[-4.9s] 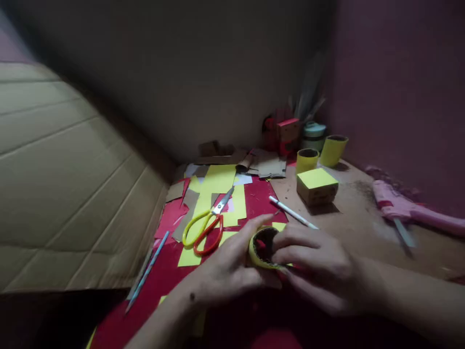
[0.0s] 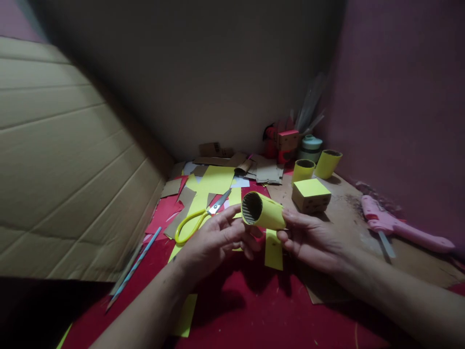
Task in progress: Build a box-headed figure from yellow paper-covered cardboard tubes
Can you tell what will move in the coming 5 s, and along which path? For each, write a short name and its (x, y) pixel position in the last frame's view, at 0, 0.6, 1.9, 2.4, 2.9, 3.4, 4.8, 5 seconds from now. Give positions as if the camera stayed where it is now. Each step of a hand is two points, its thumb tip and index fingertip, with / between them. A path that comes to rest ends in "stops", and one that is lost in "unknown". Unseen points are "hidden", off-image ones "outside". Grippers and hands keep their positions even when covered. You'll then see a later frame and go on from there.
yellow paper-covered cardboard tube: (263, 211) (263, 219) (259, 226) (259, 226) (256, 228) (255, 227) (268, 235) (266, 225)
left hand: (249, 229)/(257, 207) (231, 210)/(233, 201) (252, 241)/(258, 228) (253, 238)/(257, 228) (255, 242)/(257, 235) (256, 243)/(258, 236) (275, 274)/(255, 203) (267, 257)/(260, 214)
right hand: (278, 215)/(275, 211) (278, 217)/(277, 222) (268, 233)/(273, 242) (268, 235)/(273, 246) (266, 238)/(262, 244) (265, 240)/(262, 246) (261, 260)/(254, 215) (263, 248)/(260, 222)

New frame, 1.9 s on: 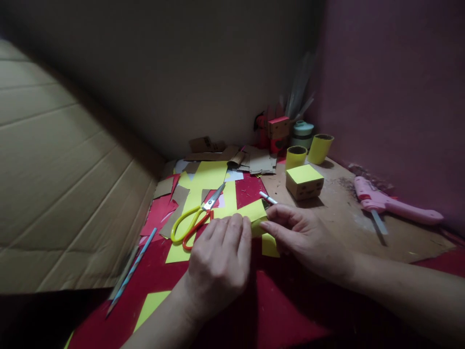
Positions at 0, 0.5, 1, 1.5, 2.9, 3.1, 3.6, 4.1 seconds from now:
yellow paper-covered cardboard tube: (251, 217) (252, 218) (249, 220) (248, 219) (261, 225) (259, 215) (259, 229) (253, 212)
left hand: (245, 233)/(251, 219) (246, 230)/(250, 220) (248, 234)/(250, 226) (249, 235)/(251, 227) (271, 263)/(245, 195) (261, 248)/(250, 206) (241, 219)/(244, 231) (232, 208)/(238, 209)
right hand: (260, 224)/(266, 232) (261, 226)/(266, 236) (259, 229)/(256, 235) (259, 231)/(256, 237) (256, 251)/(246, 207) (258, 238)/(253, 213) (260, 245)/(244, 217) (262, 244)/(256, 196)

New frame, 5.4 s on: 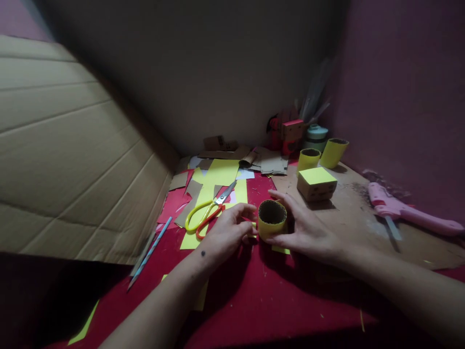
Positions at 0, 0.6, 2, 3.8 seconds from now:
yellow paper-covered cardboard tube: (272, 220) (272, 221) (277, 221) (283, 225)
scissors with yellow and red handles: (214, 206) (214, 206) (215, 208) (233, 253)
left hand: (257, 228)/(260, 212) (265, 237)/(265, 208) (206, 221)/(208, 214) (213, 278)/(234, 235)
right hand: (267, 238)/(266, 194) (266, 238)/(266, 197) (271, 246)/(274, 221) (281, 250)/(277, 225)

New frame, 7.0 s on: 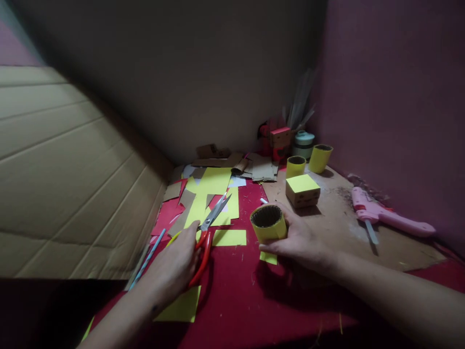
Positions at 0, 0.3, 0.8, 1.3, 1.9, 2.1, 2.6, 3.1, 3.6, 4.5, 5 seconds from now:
yellow paper-covered cardboard tube: (269, 226) (267, 227) (264, 231) (267, 219) (278, 196) (286, 189) (296, 190) (298, 198) (300, 198) (304, 198) (299, 200)
cardboard box head with yellow top: (302, 191) (302, 191) (302, 191) (302, 191) (300, 186) (322, 174) (323, 164) (306, 172) (301, 172) (305, 172) (305, 173)
white pen: (264, 202) (264, 202) (264, 202) (264, 202) (264, 202) (264, 202) (287, 223) (269, 253) stops
left hand: (201, 246)/(204, 227) (202, 237)/(202, 224) (248, 245)/(242, 213) (276, 239)/(265, 197) (289, 214)/(269, 173) (295, 205)/(277, 165) (299, 209)/(293, 167) (303, 212)/(307, 190) (302, 204)/(299, 168) (316, 188)/(300, 161) (312, 195)/(297, 161)
right hand: (257, 249)/(260, 222) (259, 247)/(258, 217) (260, 246)/(255, 210) (267, 235)/(256, 196) (295, 190)/(297, 172) (316, 177)/(317, 159) (324, 164)/(322, 149) (308, 176)/(306, 157) (331, 153)/(317, 150) (313, 201)/(294, 179) (303, 207)/(289, 190)

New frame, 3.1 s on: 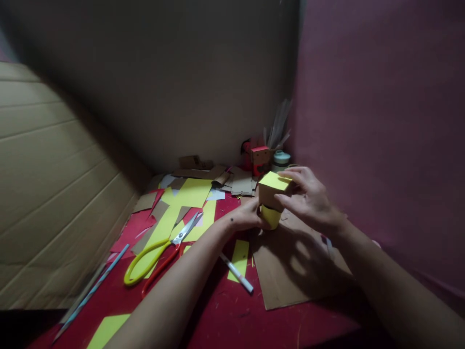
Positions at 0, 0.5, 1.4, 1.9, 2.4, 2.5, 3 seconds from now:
left hand: (274, 229)/(279, 208) (273, 222)/(272, 187) (283, 207)/(272, 180) (280, 213)/(270, 180) (274, 227)/(273, 195) (274, 228)/(275, 199) (280, 225)/(281, 205)
right hand: (277, 195)/(276, 177) (295, 176)/(287, 172) (282, 220)/(267, 197) (275, 225)/(263, 207) (284, 218)/(273, 187) (280, 217)/(276, 180) (267, 207)/(273, 177)

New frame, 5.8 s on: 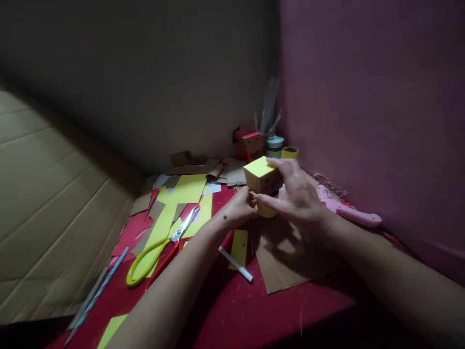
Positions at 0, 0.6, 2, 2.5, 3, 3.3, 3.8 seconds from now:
right hand: (258, 195)/(265, 161) (276, 201)/(269, 179) (272, 213)/(256, 184) (274, 210)/(256, 182) (276, 205)/(271, 159) (275, 204)/(264, 164) (276, 205)/(264, 168)

